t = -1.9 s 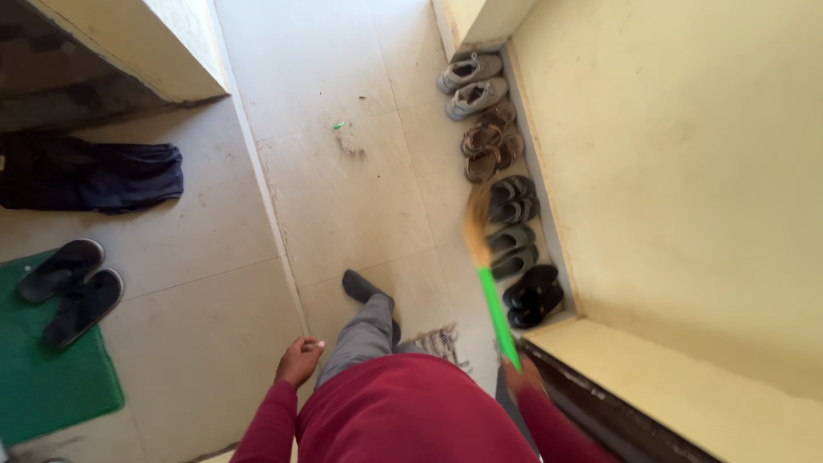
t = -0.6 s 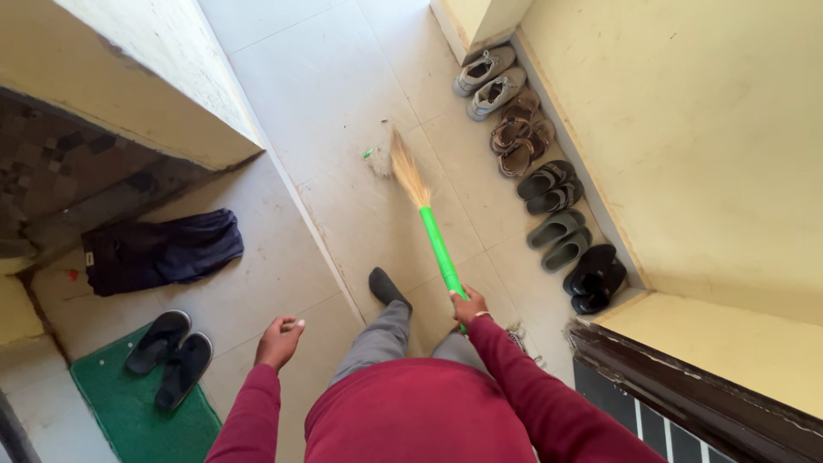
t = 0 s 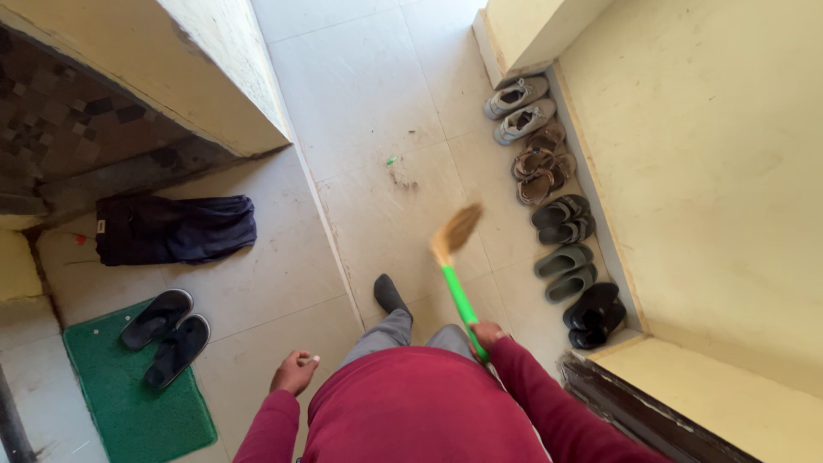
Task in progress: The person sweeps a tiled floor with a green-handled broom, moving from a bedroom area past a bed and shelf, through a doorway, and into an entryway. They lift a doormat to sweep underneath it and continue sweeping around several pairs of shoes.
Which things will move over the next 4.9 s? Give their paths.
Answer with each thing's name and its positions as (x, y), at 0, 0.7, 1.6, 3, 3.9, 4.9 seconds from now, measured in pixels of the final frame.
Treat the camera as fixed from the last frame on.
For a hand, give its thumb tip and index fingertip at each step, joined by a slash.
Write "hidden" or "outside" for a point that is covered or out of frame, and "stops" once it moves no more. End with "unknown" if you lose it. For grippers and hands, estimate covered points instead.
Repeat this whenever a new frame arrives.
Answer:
green-handled grass broom: (453, 280) (443, 212) (483, 140) (522, 110) (447, 157) (461, 141)
left hand: (320, 354)/(307, 352) (336, 321)/(325, 317) (413, 302)/(399, 310) (457, 272)/(441, 281) (471, 296)/(456, 307) (461, 264)/(445, 274)
right hand: (466, 317)/(467, 323) (472, 275)/(468, 269) (556, 159)/(546, 148) (588, 132)/(580, 122) (501, 158)/(492, 154) (523, 146)/(514, 142)

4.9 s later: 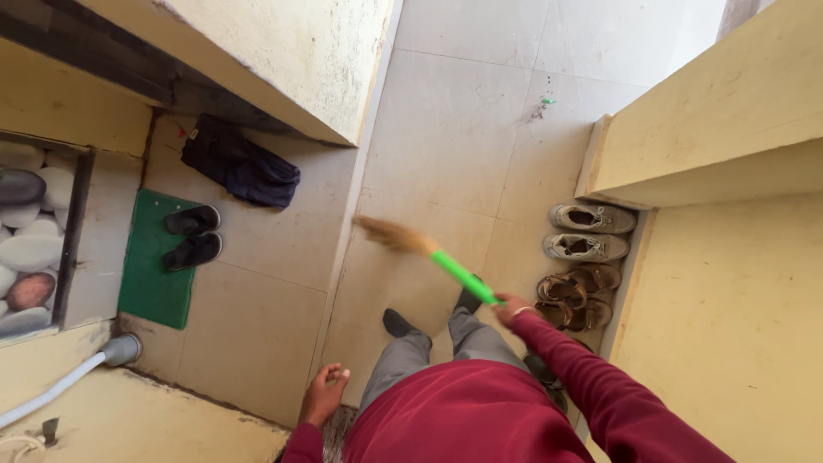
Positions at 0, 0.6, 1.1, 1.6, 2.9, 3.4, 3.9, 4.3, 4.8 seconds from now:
green-handled grass broom: (442, 260) (412, 209) (436, 142) (373, 134) (460, 263) (488, 198) (502, 177) (483, 130) (509, 136)
left hand: (347, 370)/(338, 365) (341, 339)/(333, 335) (294, 252)/(288, 251) (299, 196)/(296, 192) (333, 191)/(330, 187) (316, 196)/(312, 193) (330, 170)/(327, 165) (321, 183)/(316, 180) (354, 167)/(347, 168)
right hand: (491, 303)/(492, 291) (456, 272)/(458, 261) (447, 198)/(459, 193) (396, 187)/(406, 181) (454, 319)/(451, 339) (467, 277)/(466, 285) (480, 232)/(476, 238) (471, 218)/(484, 219) (532, 193)/(539, 190)

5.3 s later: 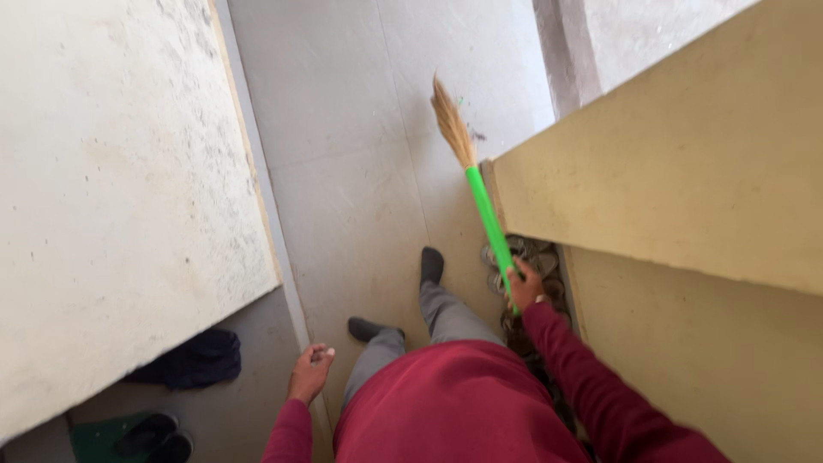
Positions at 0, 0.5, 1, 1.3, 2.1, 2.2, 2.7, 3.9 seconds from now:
green-handled grass broom: (478, 190) (384, 221) (452, 190) (383, 207) (457, 186) (447, 175) (334, 268) (309, 187)
left hand: (333, 349)/(324, 345) (326, 354)/(316, 351) (327, 369)/(317, 367) (328, 360)/(318, 357) (323, 375)/(313, 373) (322, 370)/(313, 367) (313, 379)/(306, 376) (235, 317)/(231, 314)
right hand: (508, 269)/(512, 256) (446, 280)/(445, 265) (475, 258)/(481, 245) (431, 274)/(434, 257) (482, 271)/(491, 252) (476, 266)/(486, 246) (405, 305)/(398, 284) (332, 231)/(341, 217)

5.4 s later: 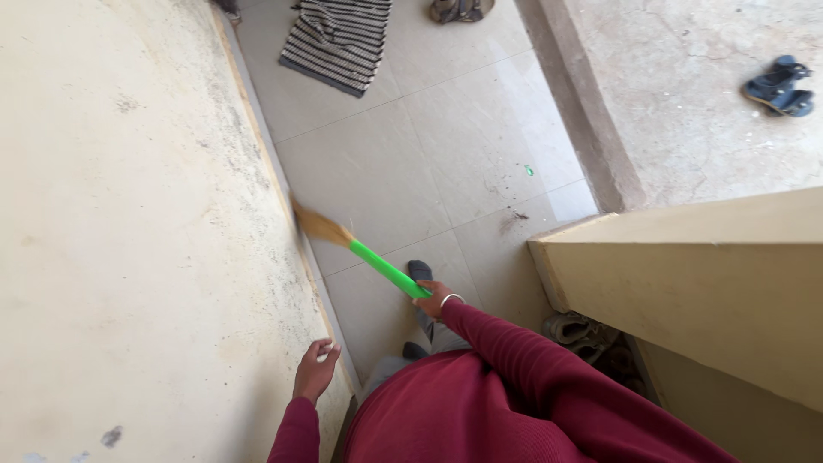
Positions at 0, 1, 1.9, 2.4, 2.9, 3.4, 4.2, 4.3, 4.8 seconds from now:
green-handled grass broom: (364, 252) (327, 221) (301, 150) (427, 105) (394, 63) outside outside outside outside
left hand: (337, 346)/(329, 341) (286, 283)/(282, 281) (283, 256)/(277, 257) (268, 207)/(260, 210) (274, 114)/(269, 115) (243, 52)/(238, 55) outside outside outside
right hand: (415, 302)/(417, 281) (379, 256)/(379, 235) (347, 199)/(353, 190) (419, 159)/(427, 161) (394, 115)/(408, 117) (402, 51)/(419, 61) (393, 9)/(409, 24) (395, 7)/(409, 22) outside

